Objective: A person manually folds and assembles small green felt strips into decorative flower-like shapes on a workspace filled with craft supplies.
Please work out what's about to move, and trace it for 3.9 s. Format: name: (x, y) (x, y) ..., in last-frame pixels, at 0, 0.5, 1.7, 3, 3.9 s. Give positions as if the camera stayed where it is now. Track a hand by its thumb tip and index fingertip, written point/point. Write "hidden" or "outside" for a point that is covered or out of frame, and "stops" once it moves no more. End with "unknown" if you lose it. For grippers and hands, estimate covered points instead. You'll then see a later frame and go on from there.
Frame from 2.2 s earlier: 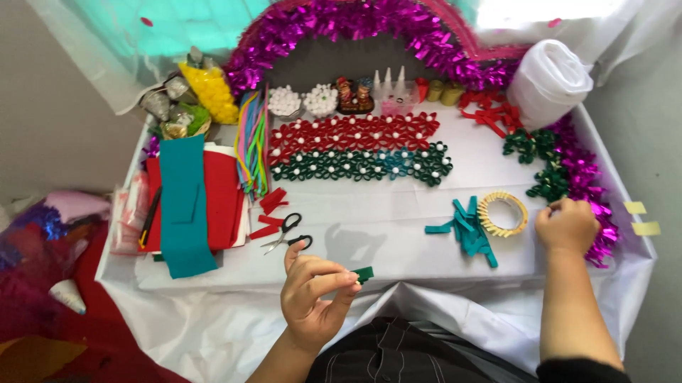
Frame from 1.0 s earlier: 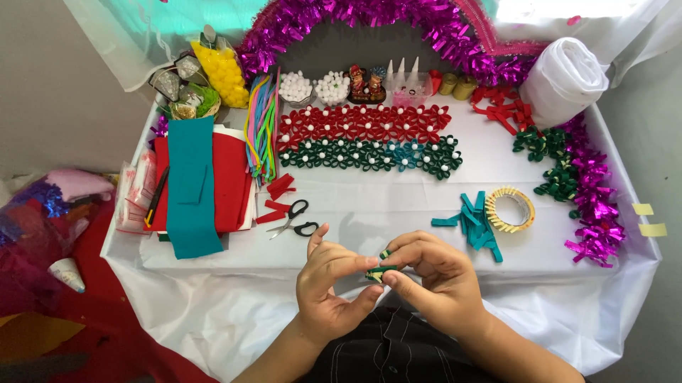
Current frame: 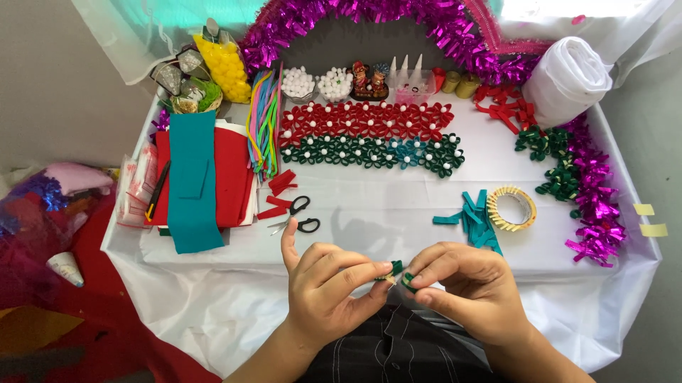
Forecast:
dark green looped felt piece: (391, 270) (396, 269) (401, 268) hidden (401, 286)
left hand: (392, 277)/(385, 270) (397, 275)/(391, 268) (400, 273)/(396, 272) (388, 285)/(406, 286) (397, 295)/(403, 266)
right hand: (415, 296)/(416, 290) (414, 298)/(424, 282) (405, 291)/(428, 274) (403, 288)/(408, 271) (414, 294)/(417, 273)

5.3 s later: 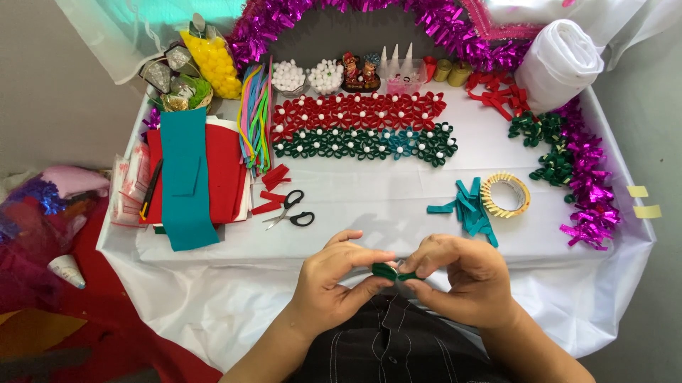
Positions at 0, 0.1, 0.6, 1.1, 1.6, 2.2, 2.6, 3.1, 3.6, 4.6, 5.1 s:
dark green looped felt piece: (384, 271) (384, 274) (384, 274) (389, 276) (385, 280) (382, 279) (376, 273) (373, 266) (367, 251) (372, 248) (374, 252)
dark green folded felt petal: (407, 277) (409, 276) (411, 274) (411, 268) (409, 270) (407, 269) (400, 270) (396, 262) (389, 243) (386, 225) (388, 230)
left hand: (389, 280)/(390, 257) (391, 282)/(388, 268) (393, 279)/(389, 270) (390, 279)/(394, 266) (401, 293)/(396, 268) (398, 283)/(394, 268) (391, 282)/(387, 265) (387, 274)/(382, 258) (379, 257)/(373, 243) (382, 239)/(377, 233) (388, 242)/(380, 240)
right hand: (406, 283)/(421, 275) (407, 285)/(426, 279) (402, 281)/(437, 284) (400, 277)/(432, 268) (401, 277)/(428, 259) (399, 277)/(425, 261) (516, 166)/(521, 162) (511, 177)/(511, 179) (512, 167)/(512, 169) (386, 242)/(388, 241) (391, 246)/(411, 220)

